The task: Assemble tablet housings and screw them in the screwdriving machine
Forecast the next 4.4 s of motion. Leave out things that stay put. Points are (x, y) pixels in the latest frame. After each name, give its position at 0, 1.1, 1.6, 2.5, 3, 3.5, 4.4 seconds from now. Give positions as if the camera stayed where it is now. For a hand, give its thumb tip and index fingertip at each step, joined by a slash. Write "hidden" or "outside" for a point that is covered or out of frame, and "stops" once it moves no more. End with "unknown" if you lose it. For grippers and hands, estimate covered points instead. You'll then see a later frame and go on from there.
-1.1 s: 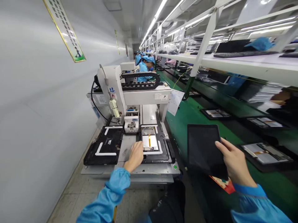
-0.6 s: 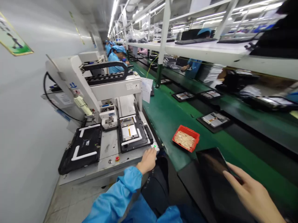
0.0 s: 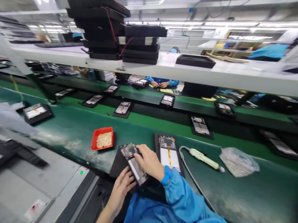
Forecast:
open tablet with orange ribbon cable: (134, 164) (163, 163) (179, 152) (161, 123) (183, 126) (183, 122) (183, 122)
open tablet with orange ribbon cable: (169, 154) (172, 155) (187, 153) (211, 134) (227, 142) (192, 142) (131, 158)
left hand: (127, 176)/(129, 168) (155, 170)/(155, 161) (170, 160)/(169, 149) (155, 127)/(153, 124) (178, 140)/(179, 134) (173, 149)/(177, 140) (130, 165)/(131, 160)
right hand: (137, 154)/(137, 148) (175, 157)/(178, 161) (192, 156)/(188, 157) (216, 137)/(215, 136) (232, 145)/(232, 143) (197, 142)/(192, 139) (129, 179)/(124, 177)

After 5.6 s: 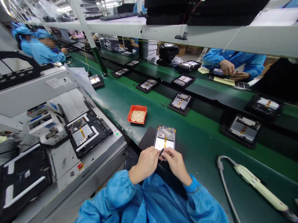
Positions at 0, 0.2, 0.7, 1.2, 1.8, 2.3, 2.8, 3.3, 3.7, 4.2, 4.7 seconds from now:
open tablet with orange ribbon cable: (81, 131) (81, 131) (81, 131) (81, 131) (81, 131) (81, 131) (81, 131) (81, 131) (81, 131) (81, 123) (92, 113)
open tablet with orange ribbon cable: (165, 141) (165, 141) (165, 141) (165, 141) (165, 141) (165, 141) (170, 147) (169, 152) (61, 163) (29, 171) (60, 131)
small black part with thin wire: (161, 152) (161, 152) (160, 151) (171, 153) (165, 159) (166, 160) hidden hidden hidden hidden hidden
left hand: (158, 153)/(160, 157) (158, 153)/(159, 157) (156, 153)/(157, 157) (138, 114)/(137, 116) (143, 144)/(148, 144) (155, 167)/(161, 161) (152, 154)/(152, 149) (152, 157)/(151, 153) (72, 177)/(78, 171) (45, 187)/(52, 183) (65, 138)/(68, 141)
right hand: (161, 152)/(162, 155) (161, 152)/(162, 155) (159, 151)/(160, 154) (171, 156)/(172, 156) (167, 166)/(162, 163) (170, 169)/(163, 161) (177, 166)/(174, 159) (178, 159)/(174, 153) (98, 131)/(95, 129) (66, 130)/(64, 123) (87, 106)/(88, 105)

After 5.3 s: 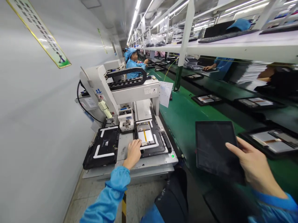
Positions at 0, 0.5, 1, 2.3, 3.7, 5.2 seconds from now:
open tablet with orange ribbon cable: (146, 134) (152, 142) stops
left hand: (138, 146)/(142, 141) (175, 172)/(179, 167) (175, 169)/(178, 165) outside unknown

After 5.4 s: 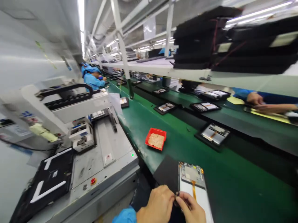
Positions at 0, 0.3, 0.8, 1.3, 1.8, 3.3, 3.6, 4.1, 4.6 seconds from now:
open tablet with orange ribbon cable: (194, 189) (194, 189) (194, 189) (194, 189) (194, 189) (194, 189) (194, 189) (195, 196) (135, 164)
small black part with thin wire: (177, 195) (177, 198) (179, 197) (179, 197) (192, 196) outside hidden hidden hidden
left hand: (172, 199)/(176, 204) (173, 199)/(175, 208) (175, 197)/(176, 205) (175, 196)/(176, 204) (163, 164)/(164, 167) outside outside (187, 217)/(184, 210) (124, 186)/(127, 181)
right hand: (177, 198)/(178, 198) (178, 198)/(177, 200) (179, 197)/(179, 199) (180, 197)/(180, 199) (191, 197)/(191, 199) outside outside outside (143, 183)/(144, 179)

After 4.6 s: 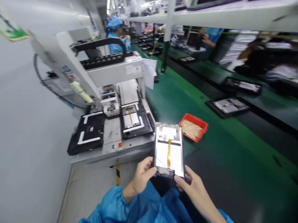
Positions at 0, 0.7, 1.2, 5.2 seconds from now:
open tablet with orange ribbon cable: (169, 151) (106, 139) (127, 114) hidden
left hand: (157, 168)/(159, 163) (103, 154)/(104, 150) (123, 123)/(125, 123) outside
right hand: (177, 172)/(176, 167) (122, 112)/(123, 106) unknown

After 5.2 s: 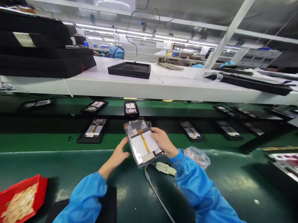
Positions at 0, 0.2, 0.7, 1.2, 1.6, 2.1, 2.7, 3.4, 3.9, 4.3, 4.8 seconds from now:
open tablet with orange ribbon cable: hidden (117, 172) outside outside outside outside outside outside outside outside outside
left hand: (131, 153)/(130, 140) (96, 201)/(96, 209) outside outside outside outside outside/(9, 205) outside outside outside outside

